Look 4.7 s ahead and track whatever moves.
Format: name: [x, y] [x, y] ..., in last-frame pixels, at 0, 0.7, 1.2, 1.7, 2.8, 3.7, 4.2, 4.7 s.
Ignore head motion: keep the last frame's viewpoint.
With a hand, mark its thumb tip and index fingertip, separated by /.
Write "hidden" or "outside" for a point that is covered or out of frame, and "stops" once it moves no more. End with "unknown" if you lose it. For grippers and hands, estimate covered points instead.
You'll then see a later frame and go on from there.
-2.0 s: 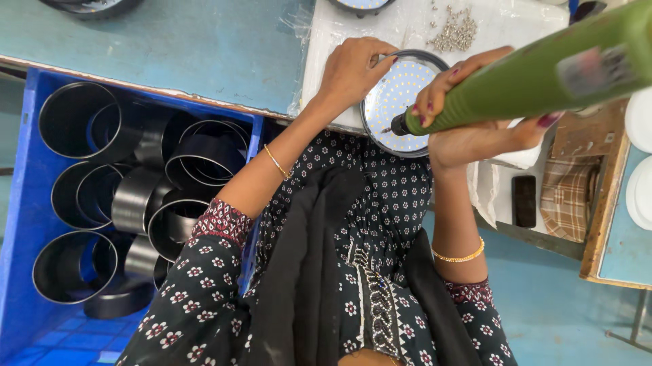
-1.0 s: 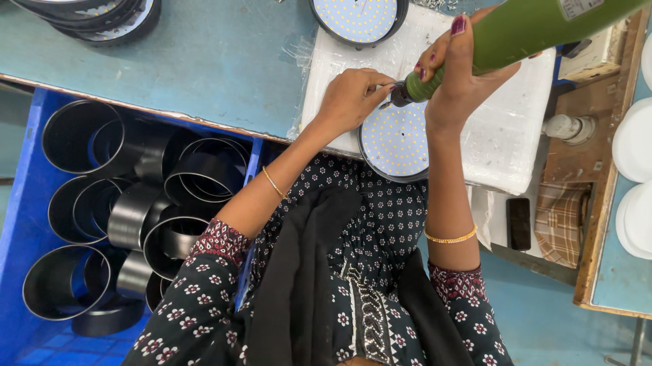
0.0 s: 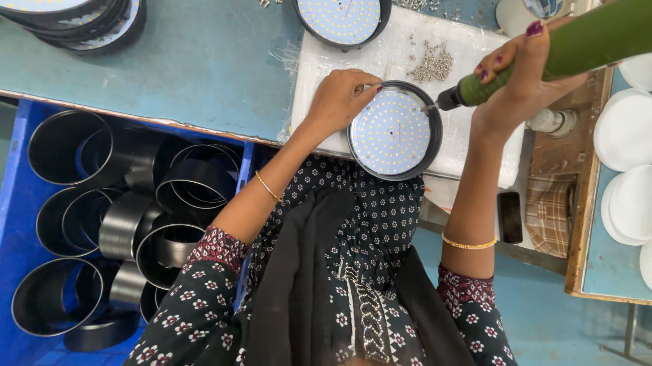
green electric screwdriver: [555, 53] [543, 58] [540, 70] [548, 52] [550, 180] [560, 82] [554, 94] [554, 115]
round black housing with LED board: [394, 131] [390, 137] [385, 144] [381, 129] [385, 133] [385, 89] [205, 33] outside
left hand: [376, 91]/[380, 84] [373, 95]/[377, 88] [366, 99]/[371, 92] [366, 85]/[368, 79] [367, 86]/[372, 79] [360, 48]/[363, 39] unknown
right hand: [537, 30]/[540, 36] [516, 37]/[519, 44] [500, 49]/[509, 53] [505, 35]/[522, 31] [489, 142]/[517, 140] [580, 53]/[582, 51] [557, 76]/[567, 72] [535, 104]/[543, 103]

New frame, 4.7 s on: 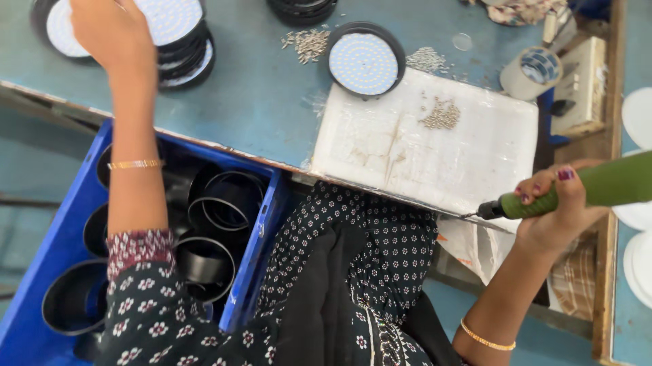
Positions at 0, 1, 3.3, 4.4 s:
green electric screwdriver: [586, 188] [598, 165] [600, 146] [600, 146]
round black housing with LED board: [366, 61] [384, 170] [351, 77] [351, 77]
left hand: outside/[119, 6] [340, 163]/[350, 133] [296, 46]/[291, 43] [366, 229]/[362, 167]
right hand: [565, 176]/[573, 176] [557, 153]/[559, 158] [538, 197]/[539, 192] [421, 206]/[424, 198]

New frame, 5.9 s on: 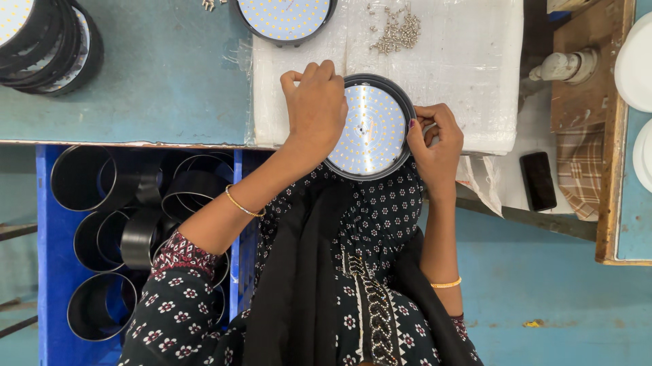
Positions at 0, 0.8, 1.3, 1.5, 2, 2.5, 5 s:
round black housing with LED board: [365, 128] [361, 127] [361, 125] [360, 123] [354, 120] [343, 123] [391, 156]
left hand: [340, 99]/[339, 96] [341, 99]/[338, 98] [321, 107]/[336, 89] [331, 96]/[341, 85] [442, 4]/[431, 5] unknown
right hand: [412, 122]/[413, 112] [408, 123]/[410, 112] [409, 120]/[411, 111] [407, 120]/[409, 110] [401, 116]/[404, 107] [391, 118]/[394, 110] outside

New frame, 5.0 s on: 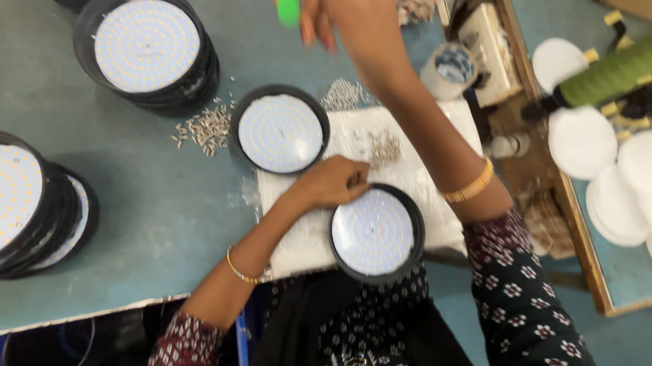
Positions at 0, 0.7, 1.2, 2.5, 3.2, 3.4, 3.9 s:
round black housing with LED board: [376, 233] [338, 196] [338, 196] [375, 221] [393, 229] [394, 231] [398, 232]
small green cutter: [288, 11] [377, 210] [369, 225] [433, 198] [448, 204] [448, 204] [454, 194]
left hand: [366, 189]/[355, 185] [368, 222]/[368, 217] [357, 231]/[358, 229] [380, 188]/[371, 177] [403, 194]/[391, 181] stops
right hand: outside [384, 222]/[381, 216] [402, 230]/[399, 226] [411, 198]/[414, 192] [427, 203]/[429, 199] [423, 201]/[424, 195] [432, 201]/[427, 195]

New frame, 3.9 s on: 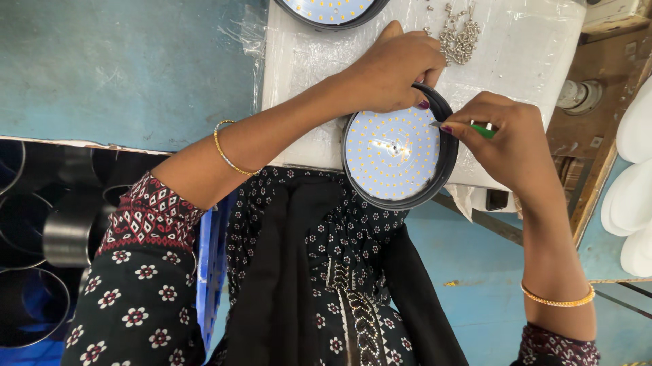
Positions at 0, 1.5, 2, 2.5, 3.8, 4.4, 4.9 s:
round black housing with LED board: [398, 147] [404, 149] [408, 147] [412, 148] [411, 147] [417, 146] [419, 148]
small green cutter: [477, 128] [483, 137] [489, 137] [486, 140] [448, 131] [486, 146] [492, 141]
left hand: [426, 110]/[420, 91] [431, 102]/[427, 92] [445, 106]/[432, 89] [444, 103]/[437, 90] [432, 95]/[433, 90] [434, 90]/[438, 87] [441, 95]/[439, 88]
right hand: [450, 127]/[448, 119] [454, 129]/[457, 121] [464, 126]/[463, 123] [461, 129]/[462, 129] [447, 135]/[450, 140] [461, 134]/[465, 129] [465, 130]/[468, 129]

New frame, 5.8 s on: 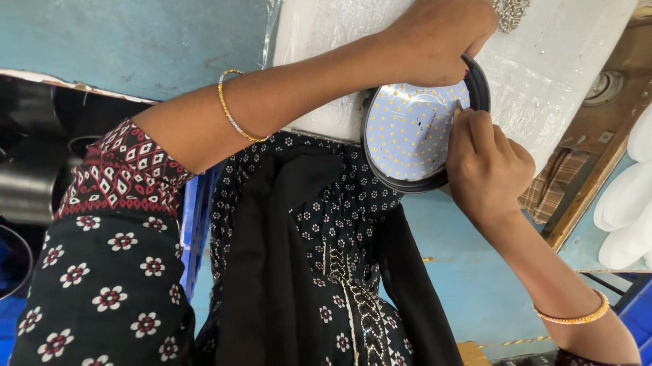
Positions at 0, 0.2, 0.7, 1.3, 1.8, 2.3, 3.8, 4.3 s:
round black housing with LED board: [425, 124] [428, 121] [434, 118] [435, 120] [437, 118] [431, 120] [444, 111] [444, 115]
small green cutter: [461, 108] [462, 103] [470, 106] [482, 108] [530, 135] [465, 188] [495, 175] [492, 180]
left hand: [444, 59]/[449, 53] [451, 56]/[458, 49] [452, 56]/[461, 45] [451, 57]/[462, 49] [459, 52]/[469, 45] [467, 56]/[480, 54] [460, 56]/[455, 48] [460, 62]/[456, 57]
right hand: [462, 115]/[467, 122] [468, 119]/[469, 122] [485, 107]/[491, 107] [477, 109]/[484, 111] [500, 119]/[505, 116] [445, 174]/[453, 169] [474, 151]/[481, 152] [472, 156]/[477, 158]

